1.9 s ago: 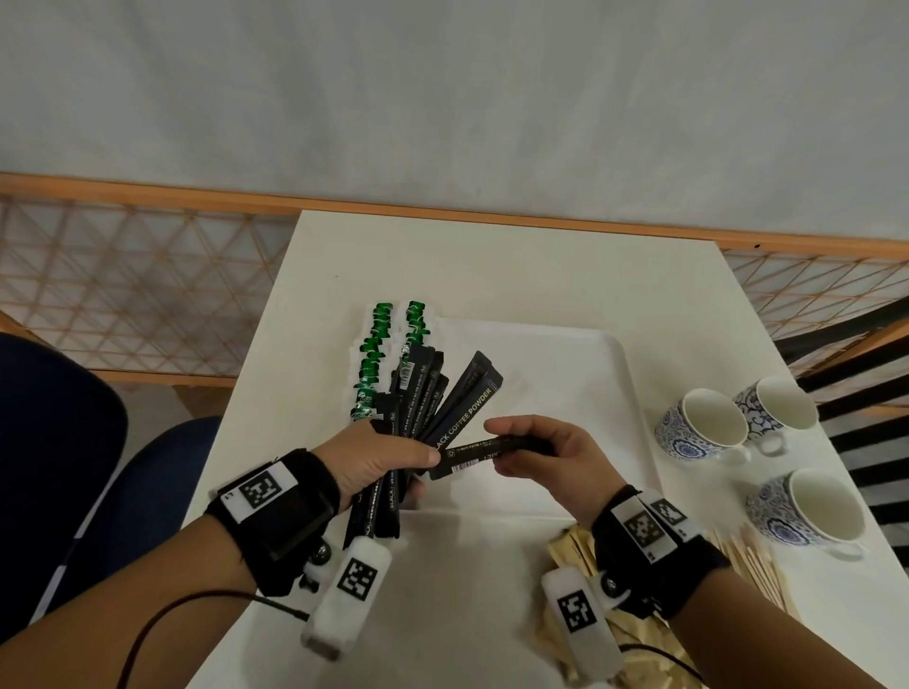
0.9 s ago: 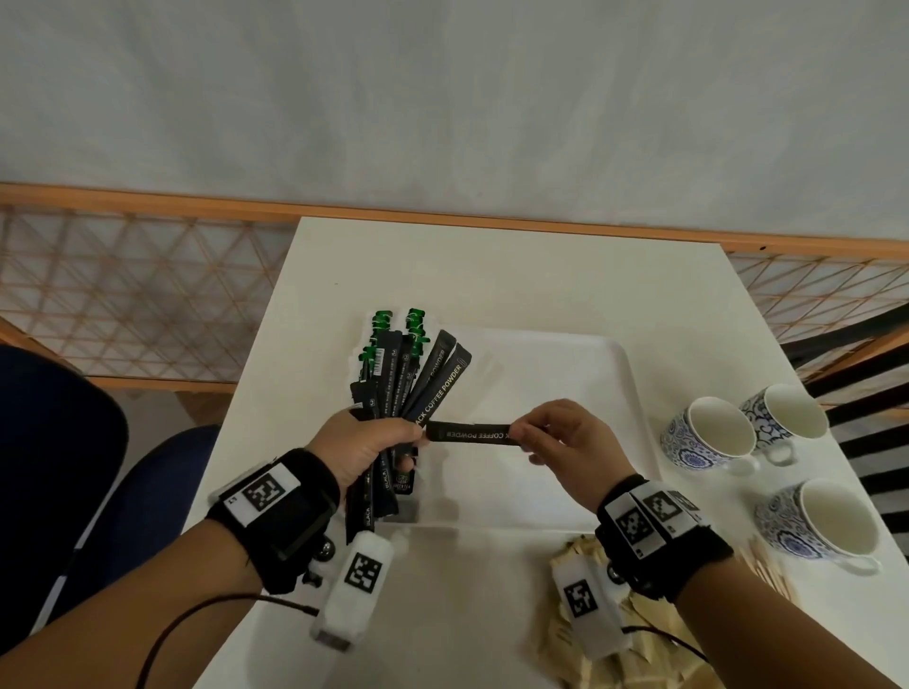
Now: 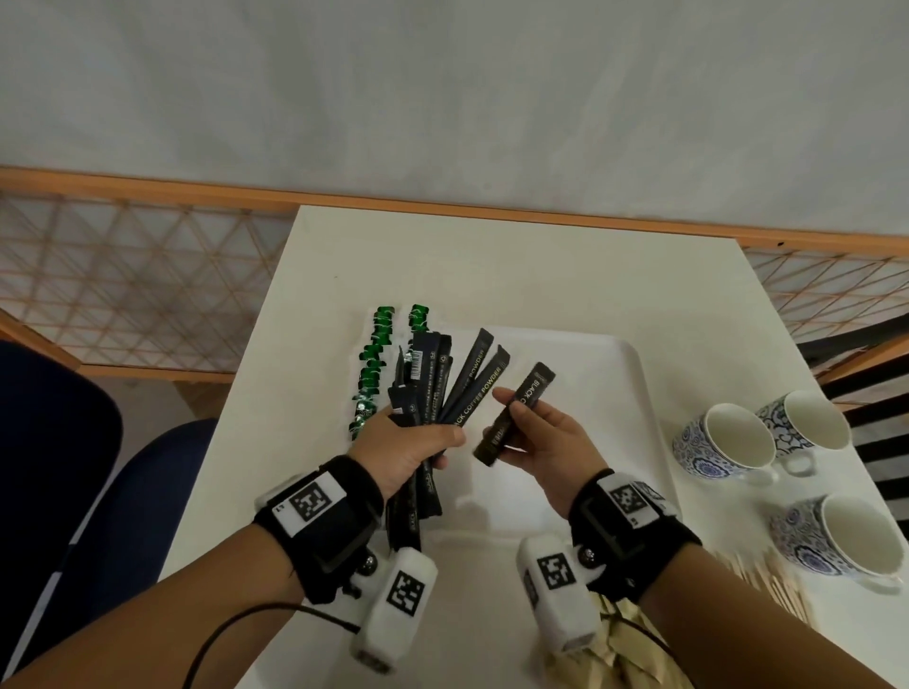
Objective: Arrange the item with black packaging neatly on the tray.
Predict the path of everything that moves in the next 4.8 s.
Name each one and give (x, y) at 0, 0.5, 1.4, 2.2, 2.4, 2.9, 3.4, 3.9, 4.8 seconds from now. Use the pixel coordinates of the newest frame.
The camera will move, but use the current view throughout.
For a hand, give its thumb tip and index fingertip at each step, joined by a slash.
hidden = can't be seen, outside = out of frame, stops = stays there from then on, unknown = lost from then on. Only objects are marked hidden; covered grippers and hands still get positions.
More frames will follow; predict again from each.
bunch of black coffee sachets: (420, 426) (404, 410) (357, 360) (367, 359) (372, 364) (383, 366) (364, 362) stops
black coffee sachet: (514, 413) (475, 442) (478, 339) (474, 339) (472, 336) stops
black coffee sachet: (479, 386) (467, 376) (411, 328) (424, 335) (431, 338) (453, 350) (483, 357) (475, 357) (472, 350)
black coffee sachet: hidden hidden hidden hidden hidden (436, 321) (419, 324) (419, 346) (459, 369)
left hand: (462, 430)/(457, 425) (441, 413)/(438, 410) (394, 359)/(399, 360) (408, 358)/(407, 364) (413, 363)/(413, 366) (419, 365)/(420, 369) (399, 363)/(398, 367) stops
right hand: (509, 408)/(492, 395) (480, 446)/(470, 432) (514, 336)/(507, 328) (477, 352)/(464, 339) (484, 332)/(467, 321) (474, 340)/(474, 336) (522, 351)/(519, 347) (499, 357)/(490, 353) (500, 361)/(488, 357)

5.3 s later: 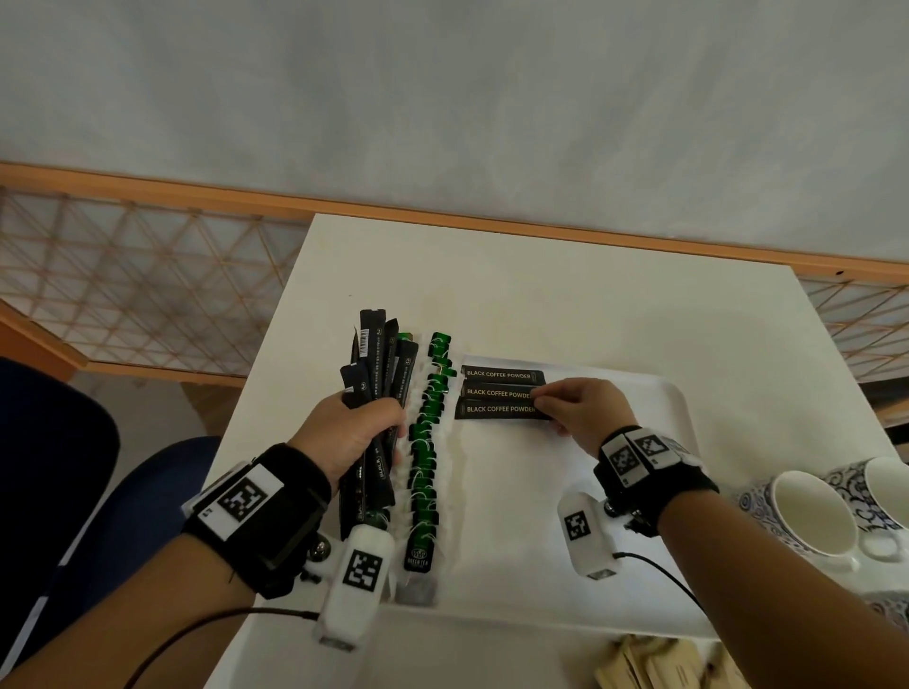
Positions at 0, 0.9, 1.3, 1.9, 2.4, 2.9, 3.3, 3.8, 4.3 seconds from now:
bunch of black coffee sachets: (369, 413) (388, 418) (400, 423) (409, 428) (397, 421) (386, 413) (380, 419) (386, 431) (403, 433)
black coffee sachet: hidden hidden hidden (494, 412) (501, 415) (486, 431) (526, 432) (500, 430) hidden
black coffee sachet: hidden hidden hidden hidden hidden hidden (434, 373) (463, 407) (475, 433)
left hand: (407, 419)/(410, 419) (424, 427)/(426, 419) (445, 437)/(436, 429) (444, 436)/(450, 437) (450, 422)/(448, 421) (431, 415)/(426, 414) (421, 419)/(418, 419) (434, 437)/(426, 434) (442, 447)/(437, 441)
right hand: (538, 399)/(529, 396) (555, 407)/(545, 376) (533, 389)/(528, 373) (519, 385)/(511, 380) (526, 426)/(513, 397) (512, 436)/(504, 422) (575, 431)/(558, 416) (537, 426)/(539, 413) (506, 409)/(495, 414)

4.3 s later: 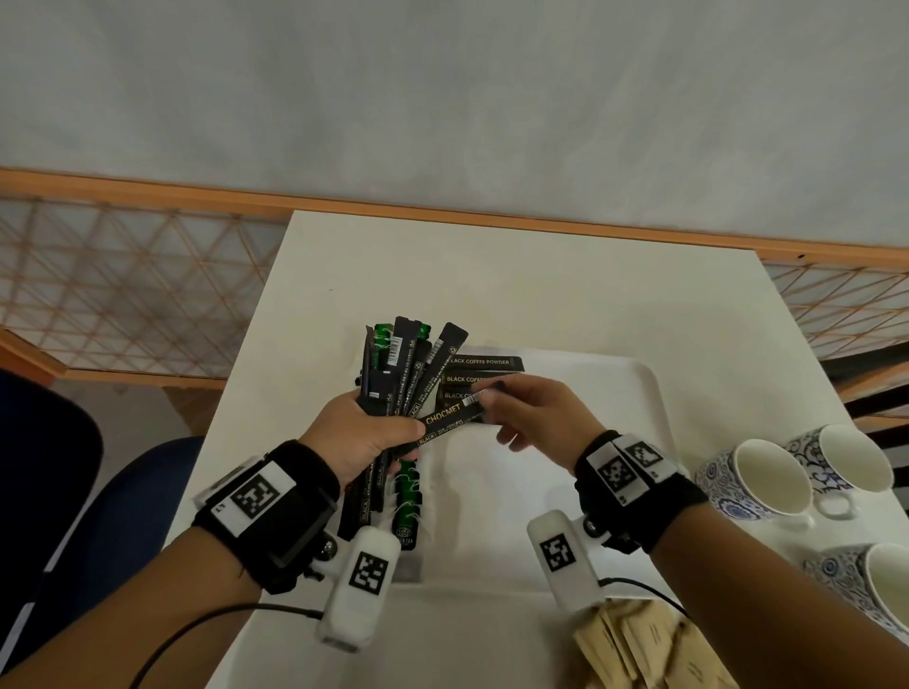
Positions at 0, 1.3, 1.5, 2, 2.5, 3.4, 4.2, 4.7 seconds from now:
bunch of black coffee sachets: (385, 418) (374, 414) (375, 414) (409, 425) (378, 416) (370, 426) (381, 423) (401, 429)
black coffee sachet: (454, 415) (474, 437) stops
black coffee sachet: hidden hidden hidden (459, 384) (463, 414) (474, 496) (489, 452) (493, 444)
left hand: (424, 429)/(418, 424) (404, 425)/(406, 419) (404, 425)/(406, 420) (453, 451)/(450, 440) (437, 412)/(432, 416) (423, 430)/(413, 413) (431, 427)/(424, 417) (451, 434)/(439, 426)
right hand: (484, 391)/(474, 396) (502, 445)/(497, 427) (491, 439)/(486, 422) (458, 398)/(447, 398) (481, 414)/(456, 399) (498, 460)/(448, 453) (515, 457)/(497, 450) (520, 440)/(508, 436)

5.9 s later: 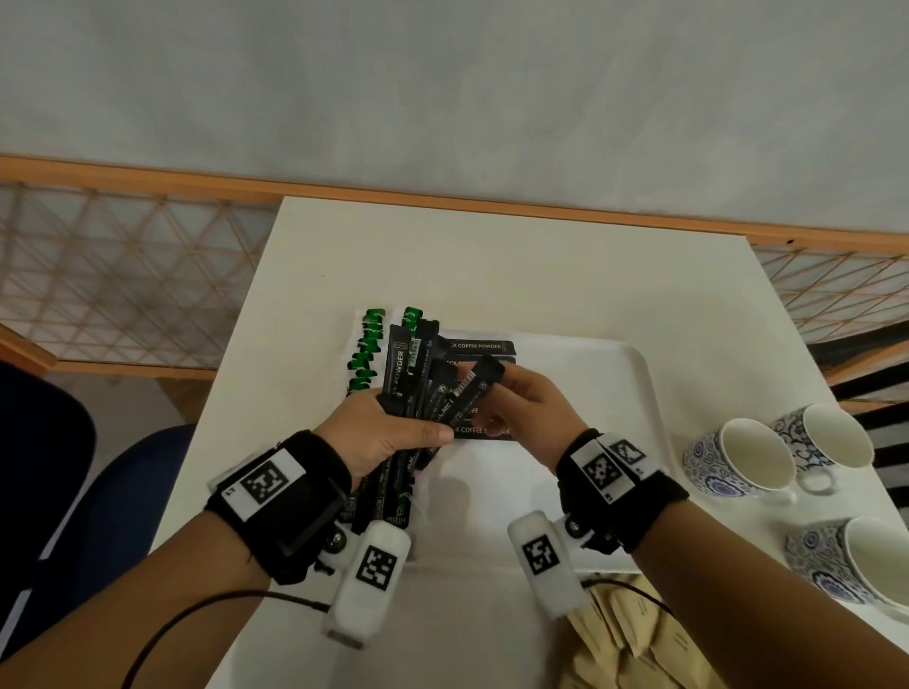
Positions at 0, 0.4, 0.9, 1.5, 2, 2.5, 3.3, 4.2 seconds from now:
bunch of black coffee sachets: (398, 420) (403, 429) (379, 413) (366, 409) (366, 413) (370, 424) (377, 427) (360, 419)
black coffee sachet: (466, 398) (470, 418) (473, 422) (482, 449) (471, 453) stops
black coffee sachet: hidden hidden hidden hidden (399, 378) (443, 407) (471, 442) (470, 478)
left hand: (451, 437)/(447, 418) (450, 439)/(452, 439) (425, 413)/(422, 401) (402, 414)/(415, 403) (403, 421)/(396, 417) (426, 435)/(420, 419) (425, 417)/(425, 426) (409, 400)/(398, 412)
right hand: (478, 381)/(457, 378) (477, 430)/(465, 381) (500, 407)/(501, 424) (523, 434)/(520, 439) (499, 455)/(494, 440) (495, 410)/(487, 415) (491, 432)/(485, 430) (491, 459)/(484, 456)

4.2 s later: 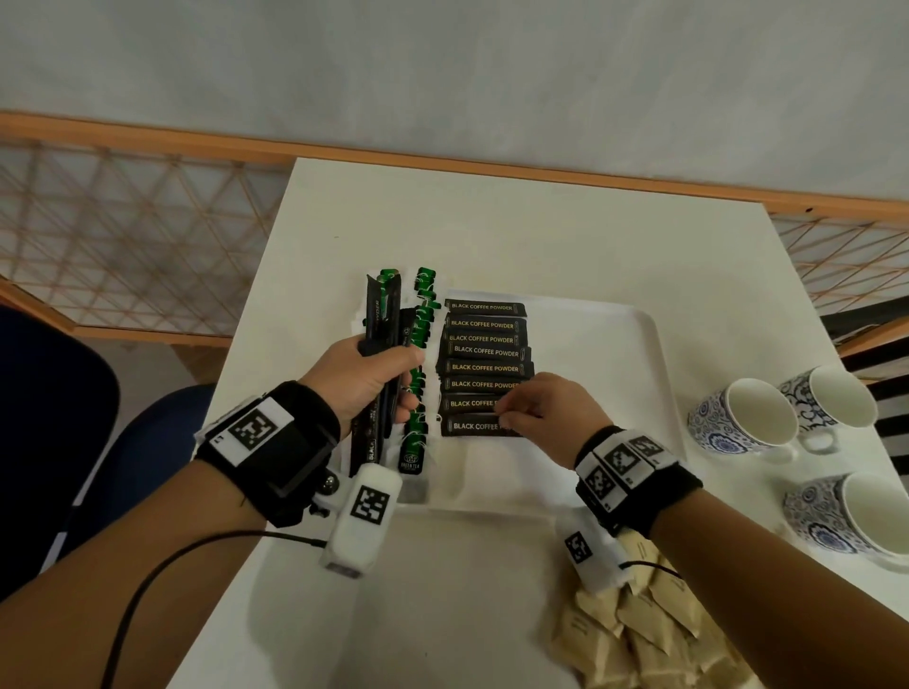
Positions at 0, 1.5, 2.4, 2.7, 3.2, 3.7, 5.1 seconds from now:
bunch of black coffee sachets: (378, 369) (391, 374) (401, 398) (403, 402) (389, 382) (377, 385) (415, 420)
black coffee sachet: hidden hidden (461, 403) (467, 407) (478, 394) (488, 444) (491, 456)
left hand: (424, 352)/(413, 364) (425, 370)/(436, 364) (437, 392)/(445, 386) (442, 399)/(451, 396) (436, 385)/(432, 368) (428, 379)/(429, 379) (459, 429)/(460, 411)
right hand: (502, 413)/(495, 410) (540, 393)/(515, 361) (495, 404)/(486, 386) (499, 399)/(497, 387) (505, 400)/(498, 397) (506, 437)/(501, 436) (507, 426)/(487, 419)

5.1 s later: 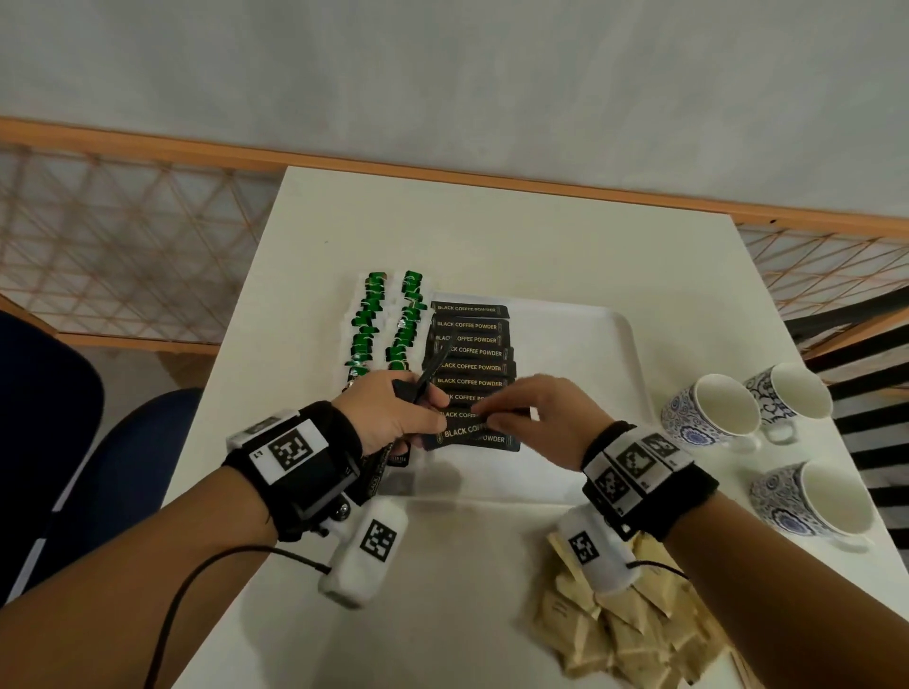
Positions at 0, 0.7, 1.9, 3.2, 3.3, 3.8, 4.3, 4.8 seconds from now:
bunch of black coffee sachets: (402, 413) (369, 403) (370, 429) (361, 419) (367, 418) (378, 430) (371, 440) (347, 419)
black coffee sachet: (466, 429) (468, 452) stops
black coffee sachet: hidden hidden (462, 411) (469, 436) stops
black coffee sachet: hidden hidden hidden hidden hidden (437, 410) (464, 416) (477, 469)
left hand: (445, 421)/(445, 405) (410, 398)/(416, 379) (432, 416)/(432, 408) (414, 375)/(415, 386) (417, 362)/(414, 386) (447, 364)/(425, 395) (428, 423)/(434, 398) (389, 375)/(398, 364)
right hand: (490, 419)/(471, 412) (486, 443)/(480, 442) (495, 412)/(477, 400) (468, 452)/(462, 435) (462, 445)/(461, 432) (444, 426)/(433, 418) (476, 427)/(459, 408) (499, 460)/(488, 456)

